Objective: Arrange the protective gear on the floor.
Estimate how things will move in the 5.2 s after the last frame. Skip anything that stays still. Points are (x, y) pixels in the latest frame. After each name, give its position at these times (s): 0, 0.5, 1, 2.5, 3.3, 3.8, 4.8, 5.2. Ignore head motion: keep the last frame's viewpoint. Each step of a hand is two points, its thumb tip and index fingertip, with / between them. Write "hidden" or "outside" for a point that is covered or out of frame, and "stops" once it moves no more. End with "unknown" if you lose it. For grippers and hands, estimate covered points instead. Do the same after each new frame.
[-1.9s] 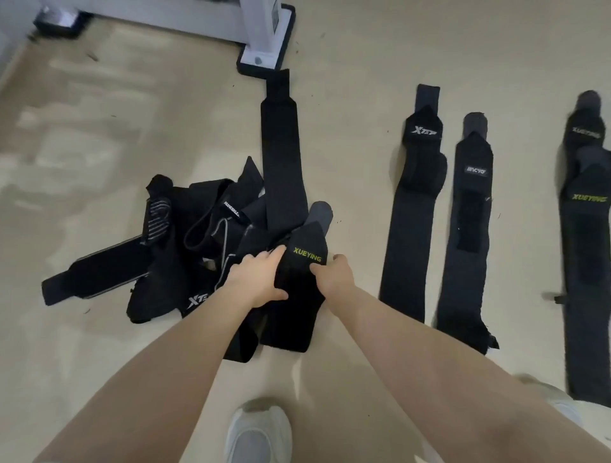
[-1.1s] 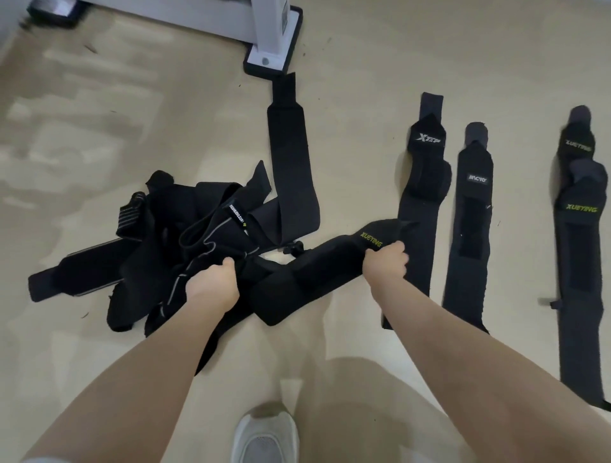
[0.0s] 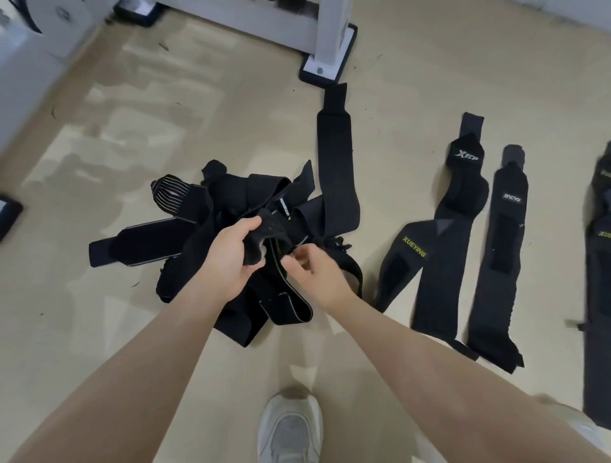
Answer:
black XUEYING wrist wrap: (396, 272) (396, 272) (396, 272) (430, 246) (400, 300) (375, 248) (543, 153) (532, 162)
black XUEYING wrist wrap: (267, 239) (304, 235) (323, 249) (396, 301) (464, 335) (481, 309) (571, 210) (563, 192)
left hand: (261, 221)/(264, 228) (299, 235)/(271, 209) (286, 292)/(277, 294) (367, 305)/(373, 276) (439, 284)/(444, 285) (368, 207)/(373, 214) (608, 49)/(609, 39) (552, 108)/(566, 105)
right hand: (283, 259)/(289, 255) (314, 235)/(303, 230) (350, 210)/(343, 206) (407, 260)/(407, 274) (478, 324)/(444, 296) (500, 251)/(476, 250) outside/(590, 121) outside/(599, 101)

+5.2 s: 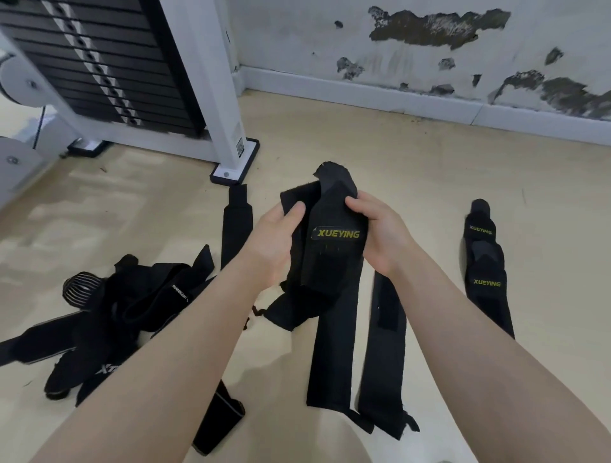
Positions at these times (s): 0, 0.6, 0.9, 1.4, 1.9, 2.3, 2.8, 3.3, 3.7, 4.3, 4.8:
black XUEYING wrist wrap: (297, 239) (268, 215) (273, 209) (289, 176) (301, 185) (306, 196) stops
black XUEYING wrist wrap: (331, 258) (299, 277) (300, 276) (301, 278) (296, 283) (291, 288) (290, 256) (293, 267) (290, 293) (289, 288) (278, 298)
left hand: (301, 201)/(316, 197) (239, 188)/(255, 182) (248, 184)/(267, 179) (270, 183)/(274, 171) (280, 185)/(290, 181) (300, 261)/(303, 270) (280, 249)/(268, 249) (281, 244)/(283, 255) (275, 273)/(274, 284) (270, 304)/(291, 272) (220, 321)/(240, 305)
right hand: (342, 200)/(329, 194) (285, 220)/(280, 220) (285, 213)/(282, 222) (289, 208)/(301, 218) (284, 225)/(283, 195) (294, 219)/(305, 180) (318, 230)/(321, 241) (296, 277)/(294, 283) (288, 310)/(290, 328) (285, 350)/(282, 348) (257, 342)/(257, 342)

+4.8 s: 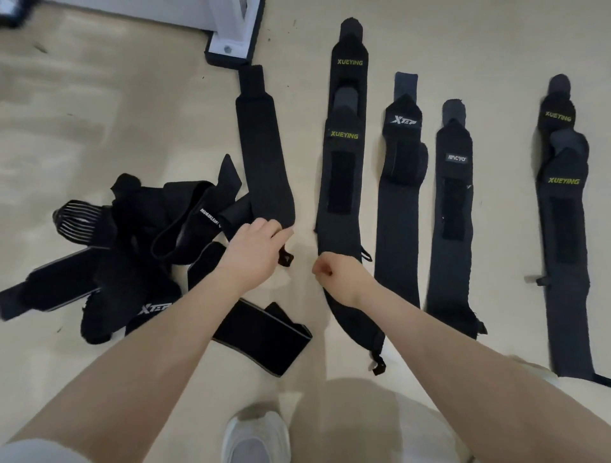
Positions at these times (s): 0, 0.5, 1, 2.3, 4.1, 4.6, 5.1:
black wrist wrap with white text and yellow diamond logo: (191, 224) (191, 224) (188, 215) (194, 245) (310, 298) (421, 303) (522, 361)
black wrist wrap with grey edging: (260, 332) (234, 303) (254, 293) (289, 299) stops
black XTEP wrist wrap: (153, 308) (153, 308) (153, 308) (226, 352) (245, 357) stops
left hand: (267, 248)/(287, 227) (182, 279)/(182, 262) (176, 239)/(171, 238) (180, 294)/(188, 290) (284, 182)/(299, 265) (372, 269)/(373, 276) (376, 208)/(355, 138)
right hand: (320, 268)/(315, 267) (258, 293)/(260, 295) (248, 270)/(246, 259) (219, 200)/(207, 177) (360, 200)/(336, 210) unknown

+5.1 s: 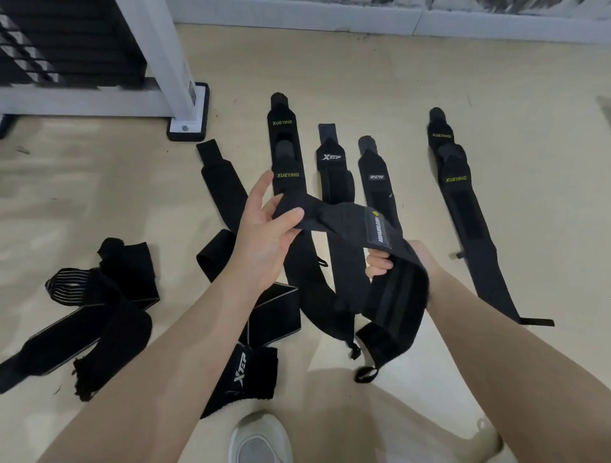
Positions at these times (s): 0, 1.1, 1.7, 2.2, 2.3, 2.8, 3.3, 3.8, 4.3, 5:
black wrist wrap with white text and yellow diamond logo: (401, 282) (466, 286) (431, 235) (410, 196) (408, 204) (411, 201) (427, 214) (427, 201) stops
black wrist wrap with white INCYO label: (115, 346) (115, 346) (115, 346) (115, 346) (115, 346) (115, 346) (115, 346) (115, 346) (122, 307) (178, 258)
left hand: (302, 213)/(280, 173) (469, 215)/(459, 224) (437, 179)/(411, 158) (428, 201)/(406, 181) (420, 213)/(399, 195) (418, 241)/(411, 233) (439, 264)/(428, 250) (307, 298)/(303, 289) (135, 332)/(95, 314) (171, 290)/(159, 247)
right hand: (374, 241)/(377, 249) (487, 256)/(471, 241) (456, 192)/(454, 183) (437, 150)/(443, 137) (433, 163)/(443, 150) (432, 230)/(437, 216) (441, 242)/(437, 235) (325, 289)/(315, 284) (188, 308)/(197, 316) (192, 214)/(175, 247)

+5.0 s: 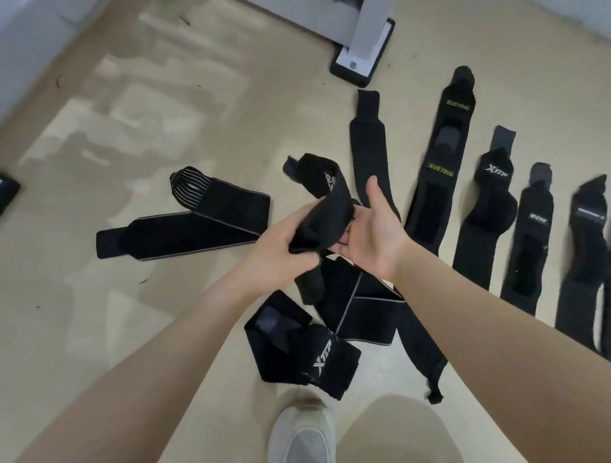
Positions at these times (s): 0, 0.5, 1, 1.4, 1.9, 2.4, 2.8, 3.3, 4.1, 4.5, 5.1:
black wrist wrap with white INCYO label: (325, 218) (389, 280) (465, 287) (487, 302) (490, 312) (539, 329) outside outside (538, 311) (525, 310) (531, 319)
left hand: (315, 254)/(335, 204) (347, 303)/(392, 281) (377, 322)/(435, 279) (396, 335)/(445, 288) (390, 349)/(435, 304) (528, 305)/(503, 279) outside outside (530, 280)/(524, 291) (513, 278)/(520, 286) (550, 306)/(507, 299)
right hand: (368, 177)/(321, 202) (415, 255)/(362, 223) (468, 234)/(428, 232) (485, 267)/(462, 237) (505, 265)/(507, 225) (549, 258)/(507, 253) outside outside (559, 243)/(554, 243) (537, 237)/(537, 245) (579, 245)/(578, 254)

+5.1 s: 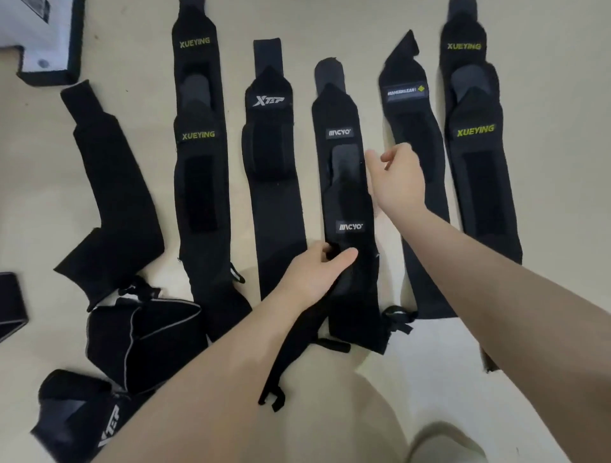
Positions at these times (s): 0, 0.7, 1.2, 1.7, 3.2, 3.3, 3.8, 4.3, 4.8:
black wrist wrap with white INCYO label: (350, 267) (348, 302) (369, 313) (366, 322) (345, 282) stops
black wrist wrap with grey edging: (143, 342) (143, 342) (143, 342) (143, 342) (143, 342) (151, 349) (157, 336) (49, 304) (102, 331)
left hand: (355, 246)/(336, 248) (350, 295)/(354, 300) (357, 338)/(371, 341) (350, 324)/(340, 335) (144, 338)/(163, 319) (86, 344)/(99, 314) (120, 333)/(96, 314) outside/(12, 319) outside/(1, 298)
right hand: (369, 151)/(382, 159) (373, 333)/(381, 336) (404, 320)/(380, 343) (368, 362)/(365, 346) (224, 322)/(230, 327) (193, 331)/(183, 328) (115, 359)/(110, 326) outside (65, 261)/(64, 310)

